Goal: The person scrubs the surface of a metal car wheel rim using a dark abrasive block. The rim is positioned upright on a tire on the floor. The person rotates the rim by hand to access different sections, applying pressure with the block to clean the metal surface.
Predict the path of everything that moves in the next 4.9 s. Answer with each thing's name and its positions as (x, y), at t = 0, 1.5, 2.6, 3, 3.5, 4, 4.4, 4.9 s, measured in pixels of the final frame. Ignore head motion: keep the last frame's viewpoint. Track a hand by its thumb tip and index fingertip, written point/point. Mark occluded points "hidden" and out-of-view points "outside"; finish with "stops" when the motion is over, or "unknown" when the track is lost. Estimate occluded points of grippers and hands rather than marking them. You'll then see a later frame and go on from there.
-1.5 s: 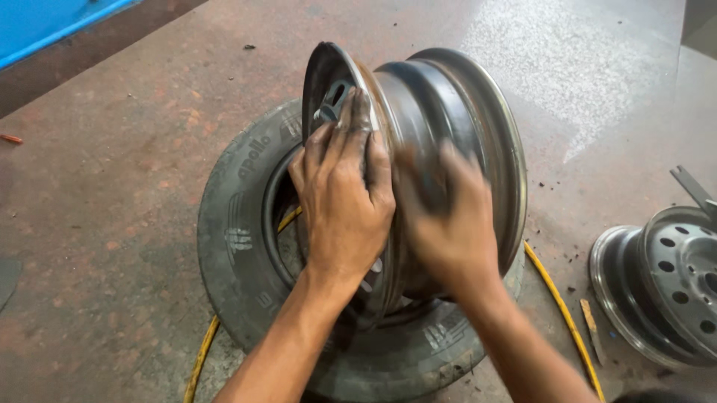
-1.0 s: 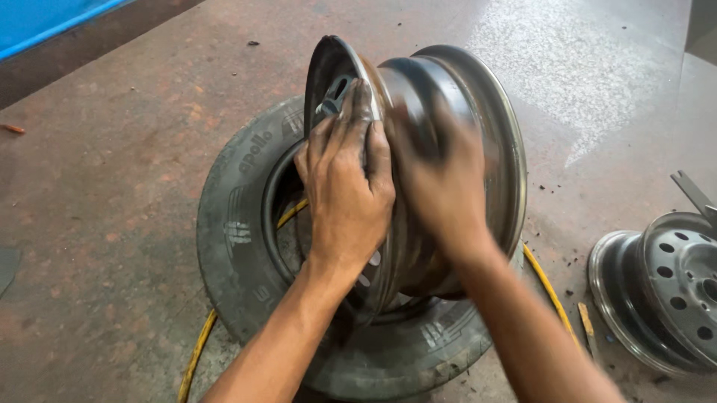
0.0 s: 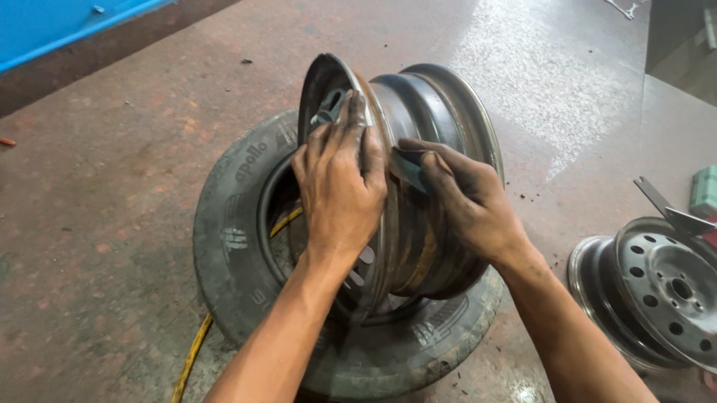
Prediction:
dark abrasive block: (412, 169) (433, 160) (411, 153) (428, 183) (393, 101) (407, 136) (401, 128) (419, 197)
left hand: (375, 136)/(358, 106) (362, 153)/(351, 130) (369, 146)/(355, 116) (370, 143)/(355, 112) (371, 145)/(358, 118) (373, 147)/(360, 118) (371, 145)/(360, 116) (367, 139)/(356, 116)
right hand: (423, 163)/(403, 143) (405, 152)/(404, 149) (386, 148)/(393, 137) (389, 173)/(398, 172) (374, 109)/(383, 105) (384, 131)/(389, 129) (381, 123)/(389, 124) (391, 180)/(400, 183)

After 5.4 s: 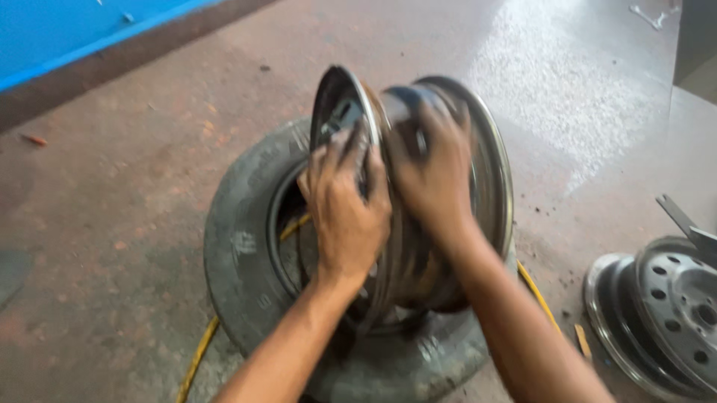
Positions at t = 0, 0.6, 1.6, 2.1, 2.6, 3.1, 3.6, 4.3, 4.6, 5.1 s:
rusty steel wheel rim: (410, 196) (410, 190) (400, 185) (418, 182) (407, 193) (408, 184) (402, 184) (407, 185) (403, 184) (407, 190)
dark abrasive block: (411, 137) (413, 141) (467, 251) (432, 221) (407, 166) (413, 249) (410, 186) (405, 145) (412, 202) (407, 209)
left hand: (376, 150)/(364, 122) (375, 150)/(365, 123) (374, 266)/(364, 284) (395, 261)/(387, 265) (370, 173)/(353, 132) (373, 172)/(356, 122) (369, 165)/(352, 121) (371, 168)/(357, 124) (371, 168)/(358, 122) (370, 175)/(358, 132)
right hand: (391, 138)/(400, 138) (392, 142)/(403, 145) (473, 210)/(458, 210) (406, 203)/(413, 206) (391, 160)/(399, 160) (390, 228)/(400, 221) (389, 177)/(399, 174) (390, 155)/(403, 158) (393, 188)/(414, 174) (390, 193)/(400, 177)

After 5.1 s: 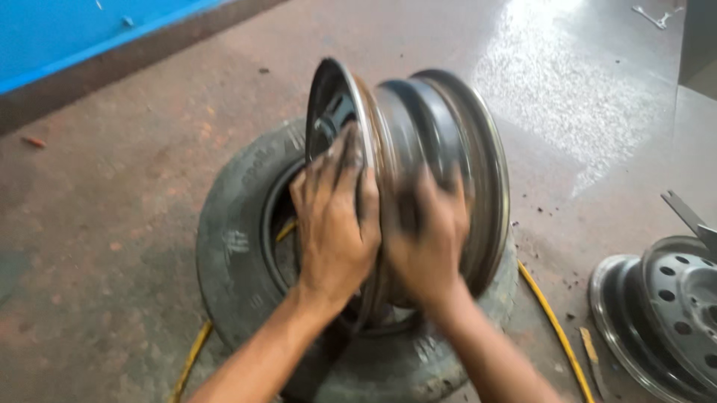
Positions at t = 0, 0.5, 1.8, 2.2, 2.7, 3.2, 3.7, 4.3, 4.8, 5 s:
rusty steel wheel rim: (407, 190) (409, 199) (399, 207) (404, 189) (415, 188) (414, 187) (401, 186) stops
dark abrasive block: (407, 209) (410, 188) (438, 171) (455, 149) (384, 165) (350, 104) (368, 150) (369, 142) (347, 89) (365, 129)
left hand: (370, 174)/(359, 131) (375, 176)/(363, 135) (323, 170)/(352, 207) (330, 173)/(359, 213) (335, 153)/(331, 131) (327, 141)/(324, 118) (324, 138)/(316, 118) (328, 144)/(322, 123) (330, 147)/(327, 128) (326, 143)/(320, 122)
right hand: (390, 193)/(399, 177) (395, 178)/(406, 179) (433, 133)/(427, 132) (460, 102)/(461, 115) (361, 160)/(380, 163) (344, 106)/(354, 105) (352, 139)/(363, 131) (358, 132)/(368, 127) (347, 100)/(355, 104) (355, 133)/(367, 134)

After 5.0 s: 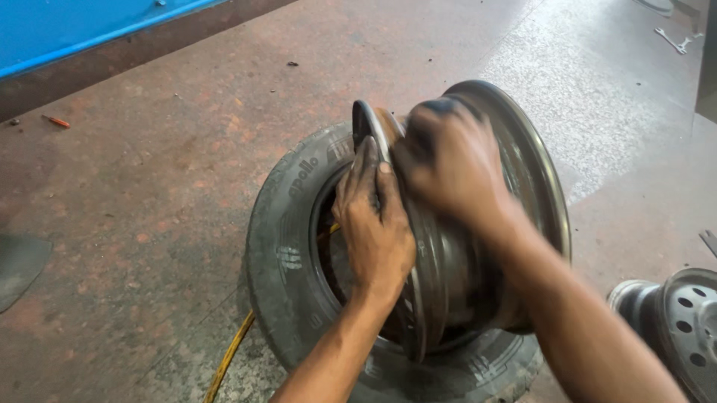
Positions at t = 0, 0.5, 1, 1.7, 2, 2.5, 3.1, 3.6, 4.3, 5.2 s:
rusty steel wheel rim: (460, 217) (462, 220) (459, 214) (458, 218) (455, 215) (453, 213) (451, 212) stops
dark abrasive block: (414, 146) (394, 104) (425, 199) (415, 147) (403, 135) (429, 209) (418, 160) (434, 230) (436, 216) (437, 276)
right hand: (404, 150)/(415, 151) (384, 103)/(390, 101) (413, 197)/(422, 172) (406, 159)/(417, 149) (391, 137)/(406, 135) (410, 191)/(423, 199) (399, 155)/(413, 151) (411, 199)/(424, 197) (422, 216)/(441, 220) (421, 255)/(429, 257)

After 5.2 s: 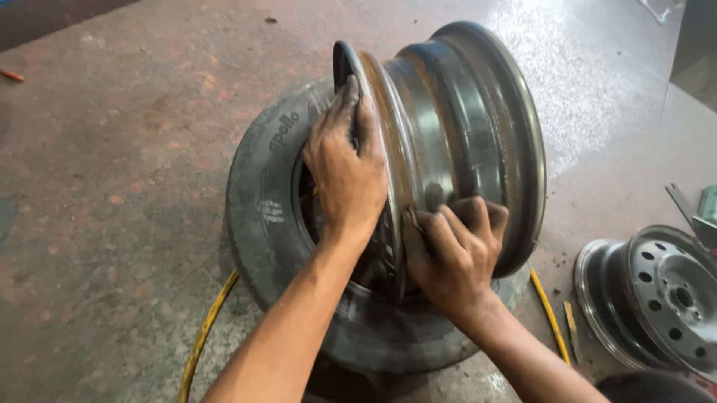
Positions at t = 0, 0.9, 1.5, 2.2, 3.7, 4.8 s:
rusty steel wheel rim: (439, 160) (445, 170) (458, 163) (457, 153) (442, 174) (440, 168)
dark abrasive block: (423, 224) (392, 81) (427, 163) (544, 213) (428, 136) (435, 199)
left hand: (368, 104)/(359, 84) (377, 114)/(363, 91) (396, 146)/(380, 120) (402, 147)/(402, 193) (375, 84)/(357, 50) (370, 88)/(353, 53)
right hand: (408, 203)/(416, 206) (385, 85)/(400, 80) (415, 156)/(429, 148) (567, 261)/(546, 230) (407, 133)/(422, 110) (413, 179)/(425, 167)

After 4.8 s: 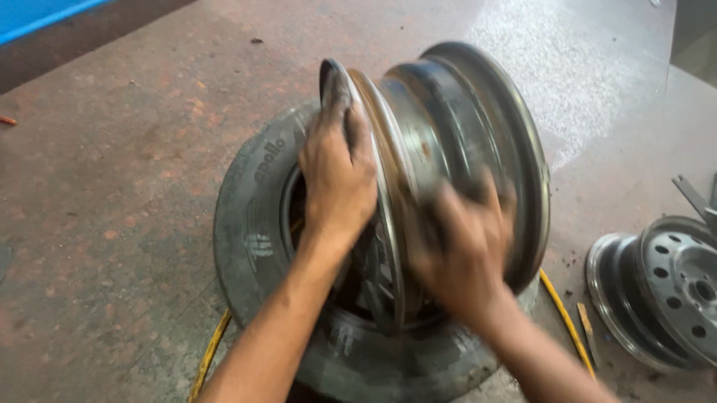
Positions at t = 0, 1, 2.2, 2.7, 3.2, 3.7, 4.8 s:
dark abrasive block: (429, 222) (421, 175) (399, 121) (476, 221) (467, 160) (446, 149) (416, 161)
right hand: (405, 201)/(416, 188) (401, 169)/(412, 160) (389, 132)/(402, 129) (435, 239)/(440, 197) (432, 189)/(428, 144) (420, 167)/(412, 126) (395, 164)/(414, 167)

